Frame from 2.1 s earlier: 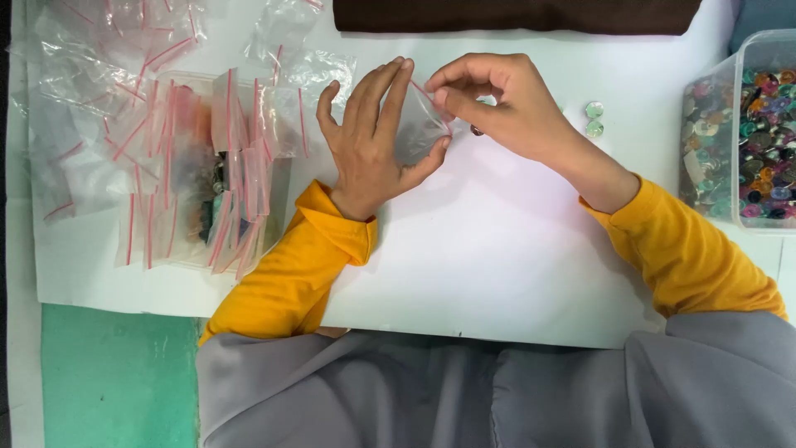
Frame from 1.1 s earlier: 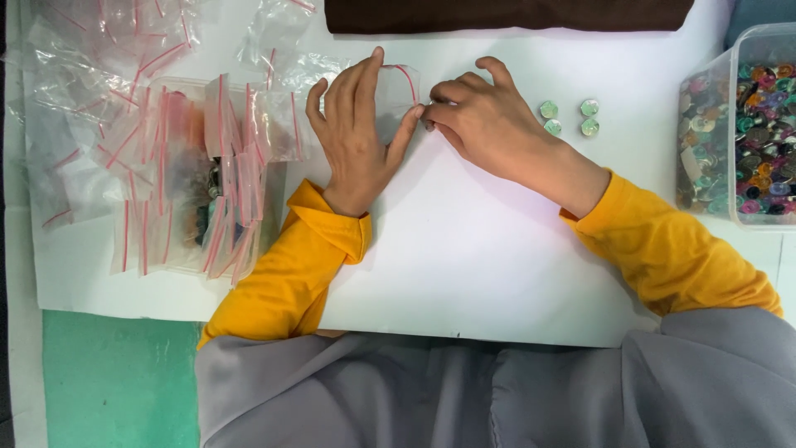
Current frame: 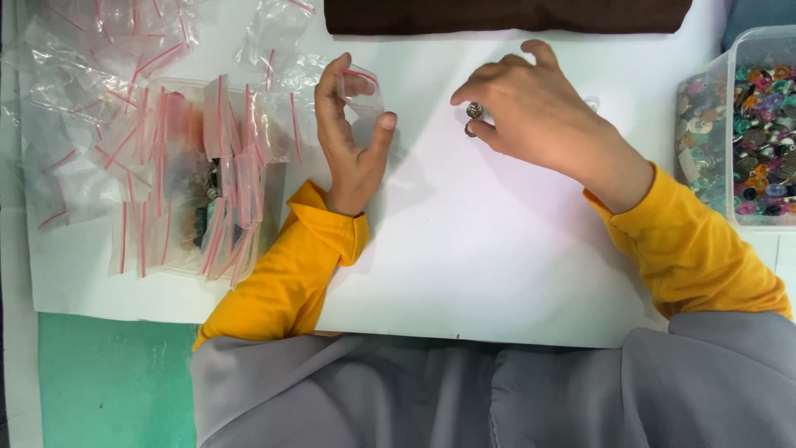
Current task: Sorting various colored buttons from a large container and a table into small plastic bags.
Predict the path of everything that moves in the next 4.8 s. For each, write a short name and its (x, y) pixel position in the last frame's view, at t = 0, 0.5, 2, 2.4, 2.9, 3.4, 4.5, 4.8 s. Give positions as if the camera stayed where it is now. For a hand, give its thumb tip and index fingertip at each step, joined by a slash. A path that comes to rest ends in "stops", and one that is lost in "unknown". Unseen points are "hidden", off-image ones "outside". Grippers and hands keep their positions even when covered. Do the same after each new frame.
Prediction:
small clear zip bag with red seal: (361, 97) (400, 123) (413, 148) (396, 126) (408, 130) (410, 137) (404, 125) (413, 137)
pair of dark metal buttons: (473, 118) (473, 97) hidden hidden hidden hidden hidden hidden
pair of dark metal buttons: (506, 126) (506, 126) (506, 126) (509, 122) (490, 106) (441, 118) hidden hidden
pair of pale green buttons: (553, 114) (553, 114) (553, 114) (553, 114) (553, 114) (553, 114) (496, 100) (441, 123)
left hand: (387, 115)/(343, 58) (437, 139)/(388, 79) (452, 154)/(402, 119) (433, 137)/(378, 81) (446, 146)/(402, 84) (451, 148)/(413, 94) (438, 141)/(388, 81) (454, 155)/(414, 100)
right hand: (473, 122)/(462, 107) (468, 105)/(459, 112) (441, 99)/(438, 89) (519, 124)/(510, 114) (488, 122)/(480, 115) (435, 132)/(420, 109) (497, 106)/(495, 103) (442, 127)/(437, 120)

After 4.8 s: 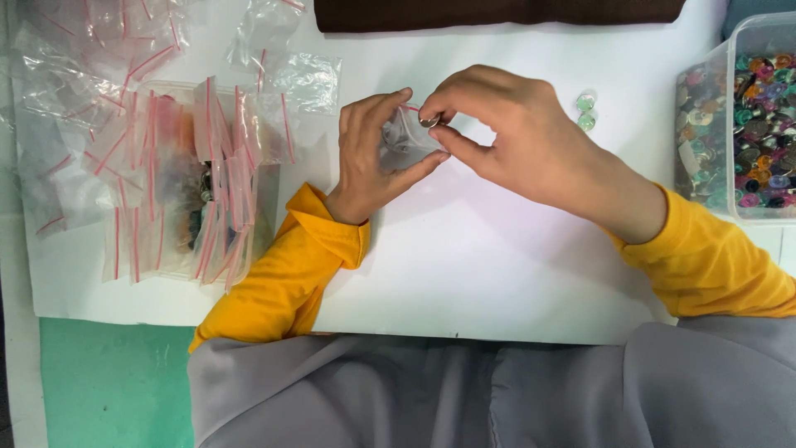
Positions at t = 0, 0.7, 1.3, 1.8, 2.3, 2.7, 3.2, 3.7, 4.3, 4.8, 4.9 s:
small clear zip bag with red seal: (405, 134) (401, 131) (489, 136) (480, 121) (508, 76) (505, 79) (503, 90) (485, 79) (500, 67) (492, 70) (492, 70)
left hand: (447, 152)/(406, 97) (437, 150)/(397, 87) (522, 158)/(497, 96) (517, 135)/(475, 76) (488, 104)/(487, 82) (484, 95)/(487, 91) (498, 127)/(492, 108) (497, 120)/(486, 104) (493, 106)/(490, 99) stops
right hand: (433, 124)/(427, 117) (551, 94)/(557, 70) (542, 112)/(553, 104) (502, 141)/(530, 73) (521, 69)/(511, 83) (498, 108)/(496, 95) (511, 97)/(505, 92) (499, 124)/(501, 104) (512, 102)/(512, 95) (508, 105)/(503, 99) (507, 105)/(504, 100)

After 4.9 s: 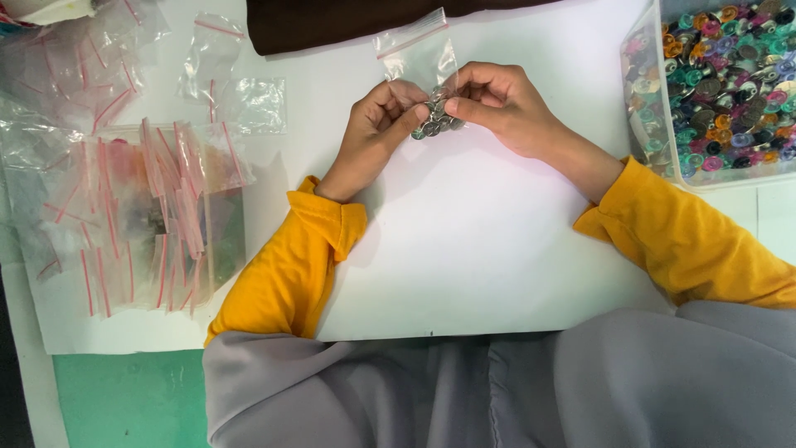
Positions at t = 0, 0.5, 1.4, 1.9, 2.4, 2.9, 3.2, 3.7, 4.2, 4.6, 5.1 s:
small clear zip bag with red seal: (423, 75) (437, 74) (438, 72) (438, 77) (436, 91) (441, 79) (436, 83) (427, 104) (432, 79) (425, 74) (422, 71)
left hand: (425, 110)/(424, 105) (434, 118)/(425, 118) (437, 119)/(428, 110) (441, 120)/(430, 112) (437, 120)/(432, 117) (448, 132)/(438, 104) (449, 135)/(435, 126) (452, 136)/(436, 136) (448, 131)/(439, 121) (427, 107)/(439, 104) (428, 108)/(424, 100)
right hand: (446, 105)/(443, 101) (450, 106)/(456, 98) (453, 98)/(454, 92) (452, 99)/(456, 98) (451, 105)/(456, 96) (448, 101)/(454, 97) (444, 107)/(453, 102) (443, 127)/(447, 121) (440, 109)/(446, 106) (444, 104)/(445, 96) (442, 122)/(445, 93)

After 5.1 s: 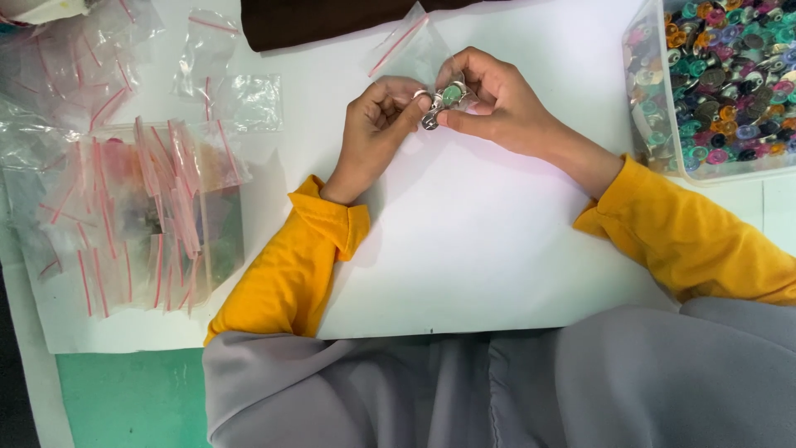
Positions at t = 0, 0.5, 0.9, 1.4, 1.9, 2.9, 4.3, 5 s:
small clear zip bag with red seal: (419, 66) (427, 79) (434, 77) (434, 79) (428, 88) (415, 65) (443, 118) (440, 118)
left hand: (425, 103)/(421, 95) (429, 109)/(430, 111) (427, 107)/(430, 104) (433, 114)/(425, 113) (424, 105)/(417, 104) (419, 99)/(413, 89) (403, 90)/(404, 92) (408, 88)/(406, 96)
right hand: (441, 117)/(443, 88) (436, 116)/(442, 99) (442, 113)/(450, 99) (442, 113)/(444, 105) (448, 97)/(436, 93) (454, 85)/(440, 81) (457, 91)/(459, 85) (462, 85)/(476, 85)

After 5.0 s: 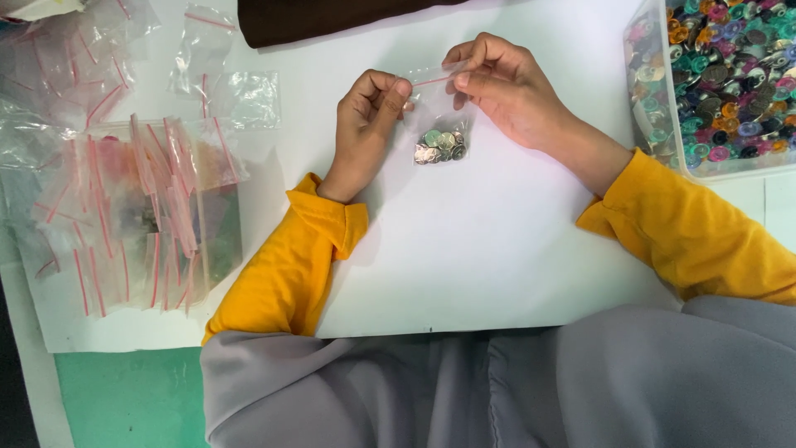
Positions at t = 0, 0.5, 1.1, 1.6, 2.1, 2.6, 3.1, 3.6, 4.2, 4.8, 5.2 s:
small clear zip bag with red seal: (438, 116) (441, 118) (441, 122) (439, 127) (439, 132) (435, 127) (433, 121) (438, 122) (432, 139) (315, 161) (169, 243)
left hand: (405, 86)/(403, 94) (413, 94)/(409, 97) (413, 93)/(405, 100) (423, 102)/(415, 100) (430, 105)/(424, 110) (413, 95)/(406, 106) (408, 93)/(402, 107) (404, 104)/(400, 116) (406, 141)/(385, 158) (302, 208)/(301, 206) (151, 313)/(130, 301)
right hand: (459, 83)/(473, 82) (455, 87)/(465, 81) (450, 87)/(455, 80) (446, 100)/(463, 92) (439, 110)/(443, 101) (444, 96)/(460, 92) (449, 93)/(455, 84) (442, 103)/(429, 88) (450, 102)/(453, 107) (350, 187)/(324, 163) (158, 260)/(144, 256)

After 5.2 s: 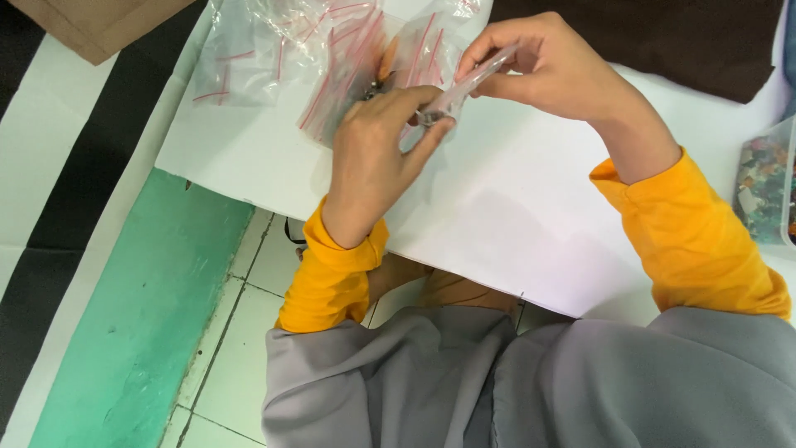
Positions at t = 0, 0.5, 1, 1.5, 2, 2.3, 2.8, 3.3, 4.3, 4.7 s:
small clear zip bag with red seal: (463, 87) (355, 106) (352, 118) (358, 132) (371, 135) (381, 129) (381, 129) (381, 129) hidden hidden
handful of mixed colored buttons: hidden hidden hidden hidden hidden hidden hidden outside (787, 192) (794, 190)
left hand: (448, 118)/(439, 103) (356, 122)/(337, 109) (326, 141)/(324, 120) (323, 130)/(319, 97) (353, 116)/(339, 105) (391, 145)/(381, 150) (500, 183)/(499, 152) (622, 181)/(639, 146) (728, 211)/(779, 160) (769, 172)/outside
right hand: (462, 90)/(461, 80) (370, 91)/(362, 88) (363, 104)/(346, 106) (391, 120)/(359, 130) (400, 107)/(370, 99) (431, 124)/(399, 126) (541, 149)/(530, 131) (645, 209)/(644, 187) (761, 223)/outside outside

